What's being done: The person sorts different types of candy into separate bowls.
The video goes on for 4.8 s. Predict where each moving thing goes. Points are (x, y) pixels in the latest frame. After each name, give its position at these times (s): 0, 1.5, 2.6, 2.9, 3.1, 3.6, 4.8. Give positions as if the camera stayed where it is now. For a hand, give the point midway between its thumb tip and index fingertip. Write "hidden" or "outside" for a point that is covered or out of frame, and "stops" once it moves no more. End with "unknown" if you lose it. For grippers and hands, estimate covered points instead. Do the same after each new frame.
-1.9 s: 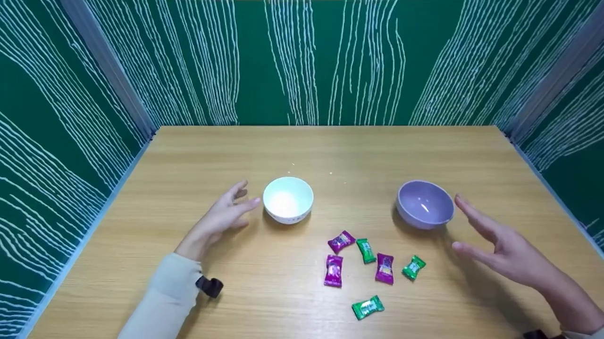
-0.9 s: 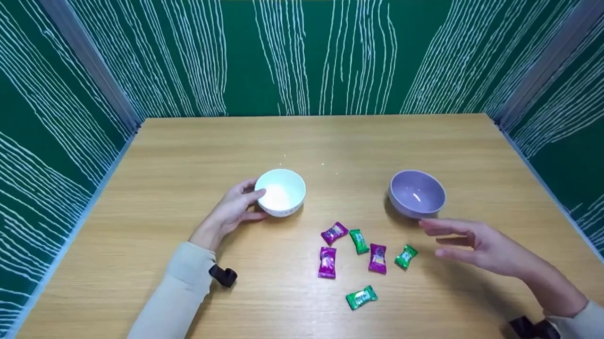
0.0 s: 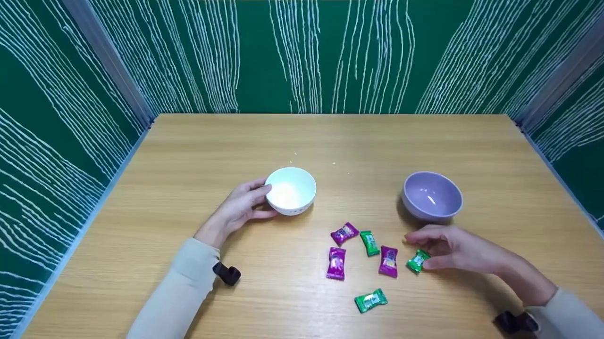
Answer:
green wrapped candy: (417, 261) (418, 255) (407, 252) (408, 250) (409, 245) (403, 241) (381, 232)
right hand: (425, 250) (427, 254) (419, 244) (420, 246) (418, 241) (410, 233) (388, 223)

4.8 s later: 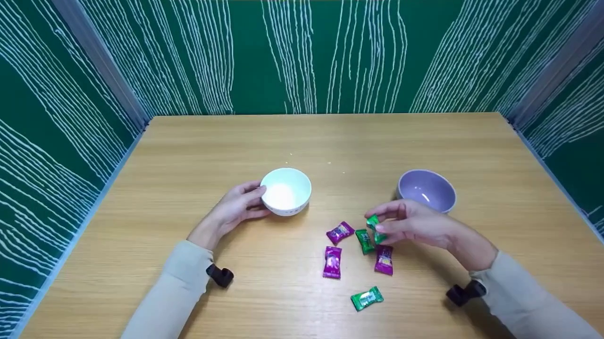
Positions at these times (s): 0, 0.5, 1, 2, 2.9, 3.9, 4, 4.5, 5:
green wrapped candy: (377, 230) (355, 213) (332, 200) (286, 189) (283, 198) stops
right hand: (384, 221) (364, 203) (340, 192) (295, 183) (296, 181) (368, 211) (372, 217) (376, 230) (373, 234)

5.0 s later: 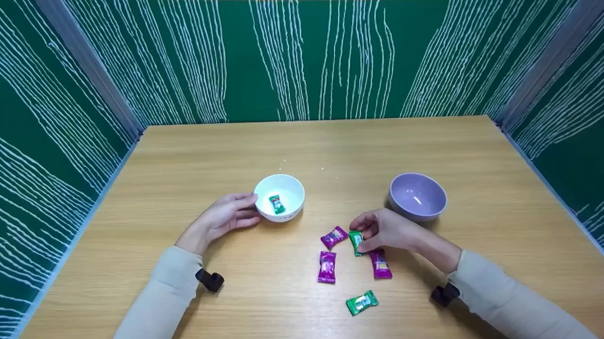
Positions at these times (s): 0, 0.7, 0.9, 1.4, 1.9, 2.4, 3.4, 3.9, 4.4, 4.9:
green wrapped candy: (357, 243) (356, 240) (356, 239) (354, 234) (338, 223) (316, 216) (288, 191) (281, 191) (277, 195) (276, 197)
right hand: (367, 237) (367, 239) (368, 236) (365, 231) (349, 221) (326, 209) (300, 184) (291, 182) (288, 186) (286, 187)

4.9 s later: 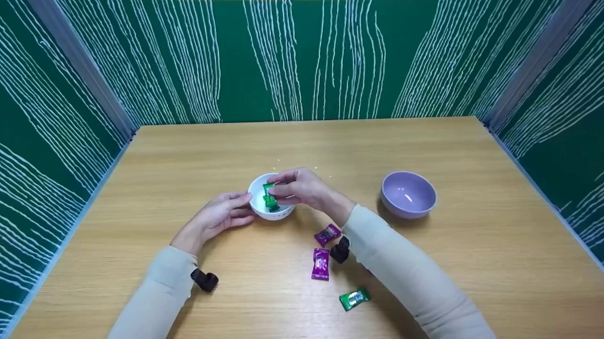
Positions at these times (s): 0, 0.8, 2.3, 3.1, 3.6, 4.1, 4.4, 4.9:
green wrapped candy: (270, 195) (280, 202) stops
green wrapped candy: (354, 299) (354, 299) (354, 299) (348, 293) (343, 289) (327, 261) (320, 238) (307, 212)
right hand: (280, 185) (282, 181) (357, 288) (359, 297) (358, 291) (344, 261) (333, 237) (317, 210)

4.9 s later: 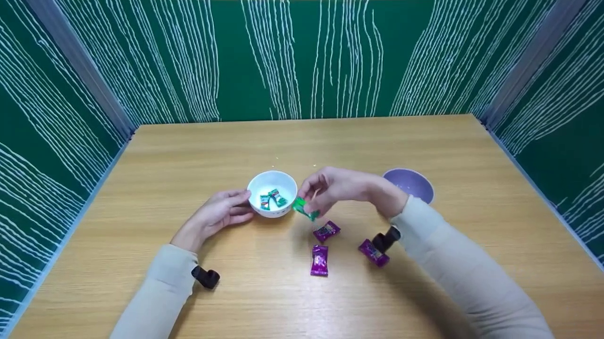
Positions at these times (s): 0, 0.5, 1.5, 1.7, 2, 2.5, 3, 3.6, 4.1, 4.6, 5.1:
green wrapped candy: (306, 209) (279, 184) (272, 187) (271, 188) (271, 189) (275, 202) stops
left hand: (264, 192) (263, 192) (264, 192) (264, 191) (264, 191) (264, 192) (259, 190) (283, 197) (323, 218) (335, 241) (340, 253)
right hand: (315, 206) (289, 182) (283, 179) (282, 180) (281, 180) (282, 177) (298, 171) (377, 156) (432, 154) (431, 167) (429, 170)

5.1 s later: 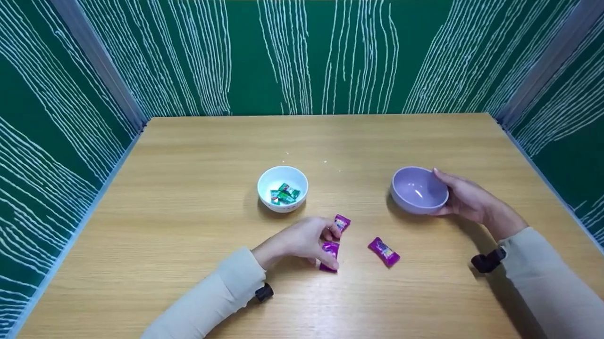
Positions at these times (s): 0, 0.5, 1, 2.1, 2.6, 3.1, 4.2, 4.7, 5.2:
purple wrapped candy: (329, 256) (326, 251) (334, 251) (361, 230) (392, 208) (419, 193) (421, 190) (419, 197) (419, 197)
left hand: (350, 250) (345, 252) (355, 250) (377, 228) (412, 201) (433, 185) (432, 180) (431, 179) (432, 197)

